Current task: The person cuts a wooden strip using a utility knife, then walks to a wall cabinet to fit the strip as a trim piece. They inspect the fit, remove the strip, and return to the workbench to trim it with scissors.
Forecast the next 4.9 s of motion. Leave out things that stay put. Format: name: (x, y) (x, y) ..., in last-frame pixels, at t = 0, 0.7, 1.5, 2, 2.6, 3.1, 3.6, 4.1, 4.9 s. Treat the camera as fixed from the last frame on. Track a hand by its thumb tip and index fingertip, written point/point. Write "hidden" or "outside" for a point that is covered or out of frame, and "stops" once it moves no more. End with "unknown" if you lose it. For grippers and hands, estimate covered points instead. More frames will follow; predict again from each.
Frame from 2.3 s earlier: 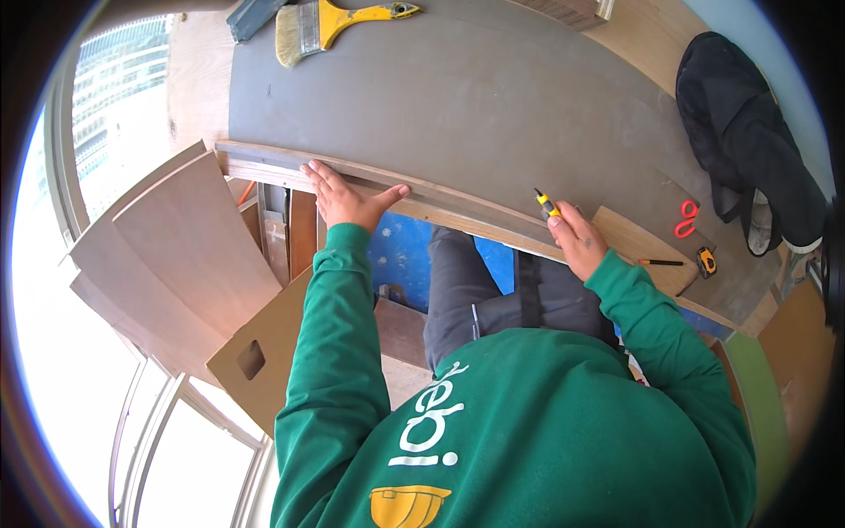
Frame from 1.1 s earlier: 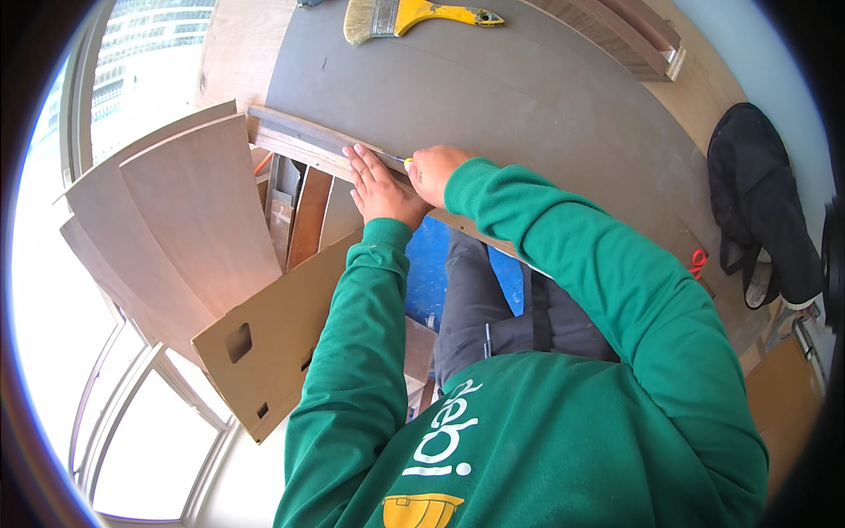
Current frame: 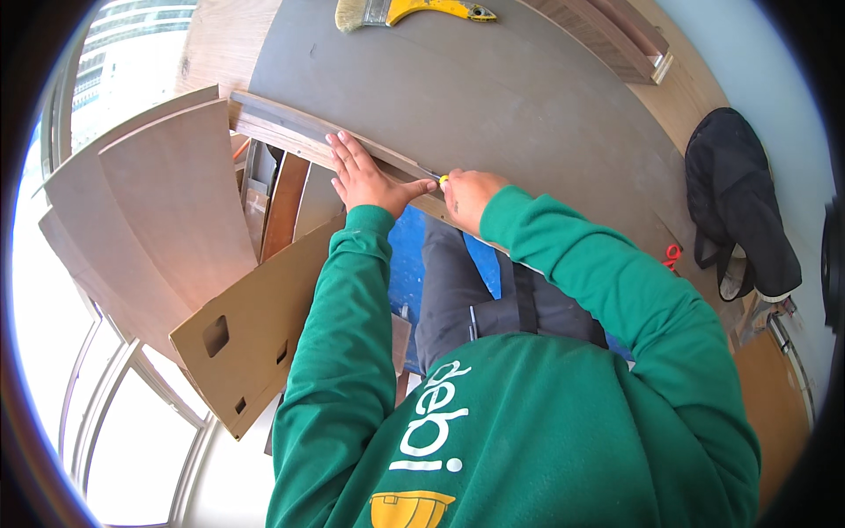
yellow utility knife: (442, 181) (484, 205) (511, 219) (520, 220) (615, 239) (624, 197) (635, 175) (640, 186) (634, 258)
long wooden straightedge: (389, 162) hidden hidden (406, 171) (468, 104) (463, 62) (562, 77) (580, 95) (452, 26)
large grey laminate sheet: (488, 112) (488, 112) (488, 112) (488, 112) (488, 112) (488, 112) (488, 112) (479, 133) (479, 128)
right hand: (447, 186)/(459, 192) (489, 211)/(500, 215) (515, 225)/(525, 229) (517, 236)/(531, 218) (608, 242)/(619, 226) (617, 201)/(627, 184) (626, 179)/(637, 166) (629, 187)/(640, 172) (622, 263)/(645, 241)

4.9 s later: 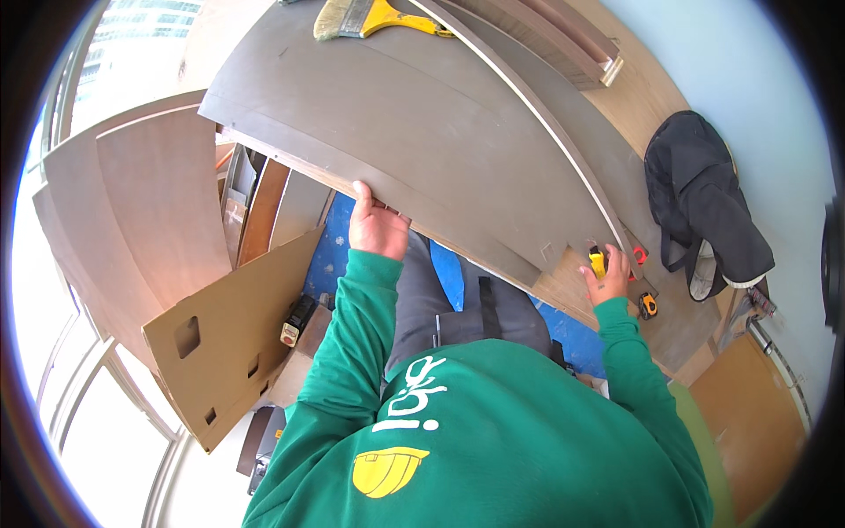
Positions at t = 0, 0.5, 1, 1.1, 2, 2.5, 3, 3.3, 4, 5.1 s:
yellow utility knife: (597, 261) (538, 297) (538, 297) (538, 297) (538, 297) (538, 297) (538, 297) (538, 297) hidden hidden
large grey laminate sheet: (442, 139) (430, 113) (428, 119) (434, 114) (406, 98) (366, 98) (363, 101) (347, 107) (423, 119) (417, 124)
left hand: (356, 182)/(382, 169) (373, 141)/(405, 117) (380, 131)/(410, 113) (387, 124)/(420, 109) (293, 68)/(306, 57) (242, 66)/(254, 74) (240, 64)/(259, 65) (237, 81)/(255, 77) (285, 46)/(247, 54) (422, 196)/(441, 203)
right hand: (586, 269)/(609, 246) (573, 239)/(589, 213) (504, 237)/(505, 200) (509, 235)/(506, 202) (476, 191)/(476, 155) (460, 188)/(460, 160) (464, 190)/(466, 168) (473, 190)/(475, 168) (424, 210)/(430, 182) (512, 195)/(520, 184)

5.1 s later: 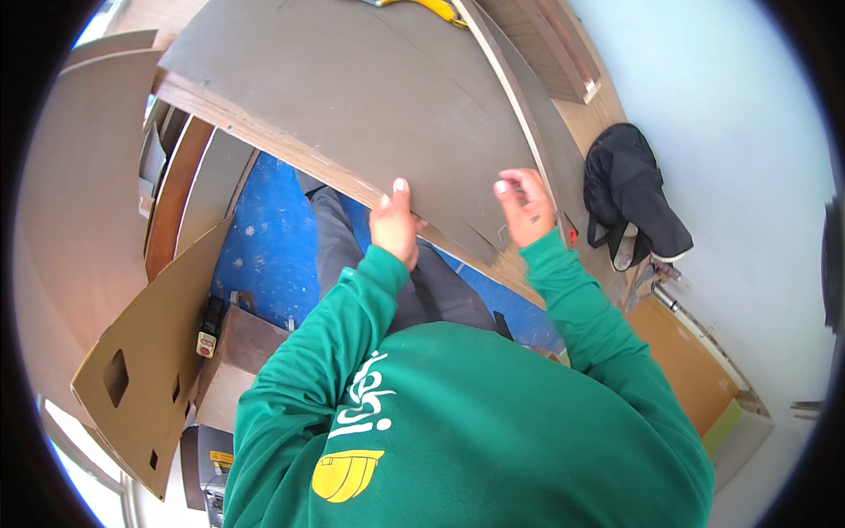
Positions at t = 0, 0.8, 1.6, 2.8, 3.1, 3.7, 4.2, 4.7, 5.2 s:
yellow utility knife: hidden (536, 245) (558, 261) (513, 279) (508, 279) (504, 273) (509, 276) (534, 260) (526, 256)
large grey laminate sheet: (403, 106) (421, 133) (445, 113) (430, 126) (433, 127) (431, 126) (435, 127) (430, 125) (428, 110)
left hand: (400, 182)/(416, 189) (406, 205)/(406, 205) (442, 159)/(459, 152) (450, 203)/(443, 192) (448, 198)/(442, 190) (447, 195)/(440, 189) (447, 198)/(437, 193) (426, 200)/(417, 224) (433, 187)/(418, 203)
right hand: (498, 186)/(503, 176) (533, 260)/(546, 253) (546, 280)/(554, 273) (508, 297)/(513, 297) (501, 297)/(508, 301) (495, 291)/(502, 296) (500, 293)/(507, 298) (519, 275)/(523, 278) (511, 271)/(516, 273)

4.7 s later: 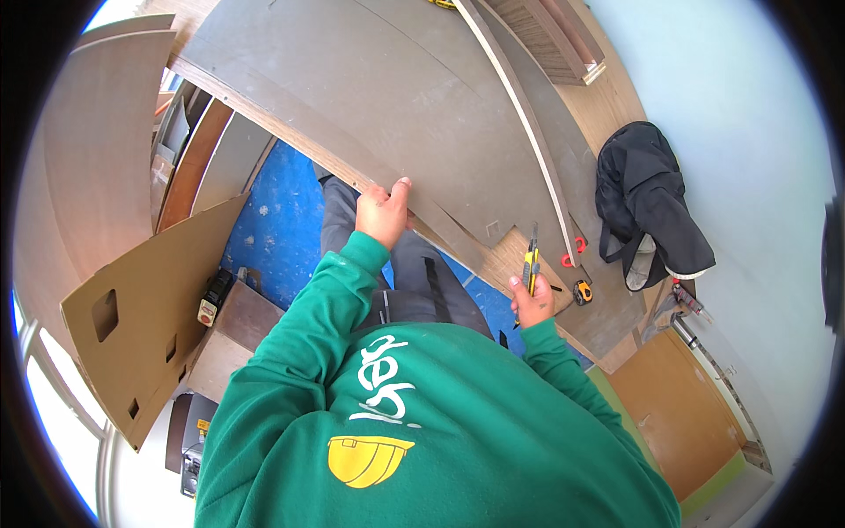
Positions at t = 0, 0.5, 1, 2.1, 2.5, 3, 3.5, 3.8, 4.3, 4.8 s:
yellow utility knife: (531, 264) (520, 257) (496, 228) (479, 195) (482, 197) (481, 191) (484, 188) (484, 186) (482, 188) (475, 186)
large grey laminate sheet: (429, 112) (431, 97) (440, 96) (424, 88) stops
thin wood-grain trim strip: hidden (435, 192) (367, 131) (320, 109) (309, 107) (313, 93) (312, 85) (302, 83) (305, 81) (316, 86)
left hand: (409, 182)/(401, 208) (420, 170)/(406, 188) (429, 159)/(401, 170) (227, 67)/(239, 50) (204, 57)/(216, 42) (219, 37)/(222, 32) (230, 16)/(226, 13) (228, 4)/(223, 11) (196, 17)/(218, 15) (195, 49)/(223, 47)
right hand: (512, 279)/(518, 283) (502, 272)/(509, 276) (475, 243)/(486, 245) (460, 215)/(472, 213) (463, 211)/(474, 214) (460, 204)/(477, 208) (463, 202)/(480, 205) (463, 199)/(481, 203) (462, 201)/(481, 203) (457, 200)/(476, 203)

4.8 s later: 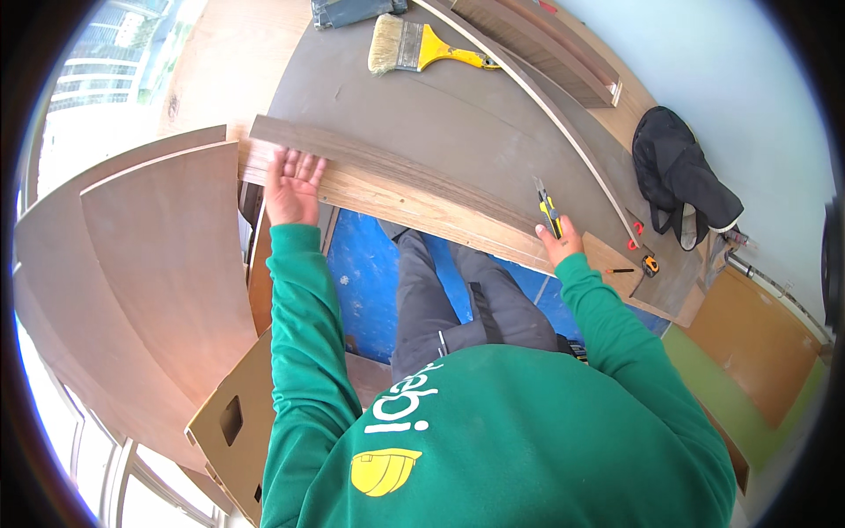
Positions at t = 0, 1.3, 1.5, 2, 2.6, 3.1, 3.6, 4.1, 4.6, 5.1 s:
yellow utility knife: (549, 211) (614, 275) (606, 280) (570, 311) (576, 333) (589, 307) (595, 252) (599, 265) stops
thin wood-grain trim strip: (403, 168) (437, 193) (450, 197) (482, 214) (498, 204) (515, 227) (417, 284) (369, 283) (414, 314) (484, 287)
black and orange pencil: (621, 271) (621, 271) (621, 271) (621, 271) (621, 271) (621, 271) (621, 271) (610, 262) (625, 252) (625, 252)
left hand: (268, 157)/(288, 147) (394, 173)/(378, 178) (418, 194)/(389, 185) (486, 222)/(479, 208) (486, 215)/(477, 200) (511, 255)/(491, 251) (418, 314)/(388, 310) (377, 318)/(341, 314) (431, 339)/(390, 340) (492, 322)/(450, 310)
right hand: (540, 228)/(553, 225) (591, 285)/(596, 279) (583, 290)/(589, 286) (549, 321)/(558, 320) (553, 342)/(559, 345) (564, 313)/(572, 312) (565, 254)/(573, 251) (588, 241)/(582, 253) (582, 266)/(579, 275) (573, 309)/(572, 310)

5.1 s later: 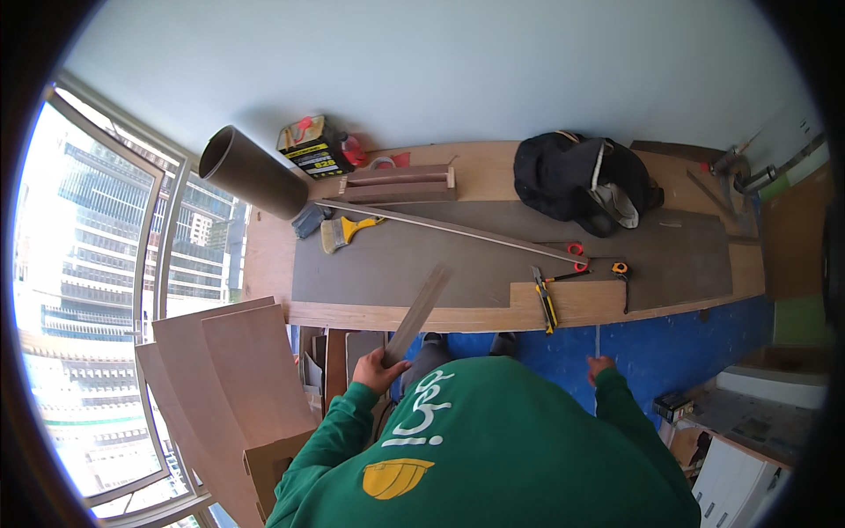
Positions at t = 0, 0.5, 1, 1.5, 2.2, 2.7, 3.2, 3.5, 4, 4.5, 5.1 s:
thin wood-grain trim strip: (399, 343) (376, 264) (385, 254) (520, 293) (749, 392) (740, 469) (777, 460) hidden hidden hidden (822, 320)
left hand: (409, 364)/(386, 364) (380, 291)/(376, 292) (399, 286)/(397, 270) (511, 309)/(538, 307) (753, 397)/(749, 396) (721, 450)/(717, 448) (726, 371)/(725, 369) (716, 344)/(706, 333) (793, 355)/(783, 368) (815, 327)/(811, 332) unknown
right hand: (588, 358)/(593, 360) (543, 395)/(547, 399) (535, 441)/(535, 448) (535, 456)/(534, 463) (623, 463)/(614, 463) (754, 478)/(751, 464) unknown

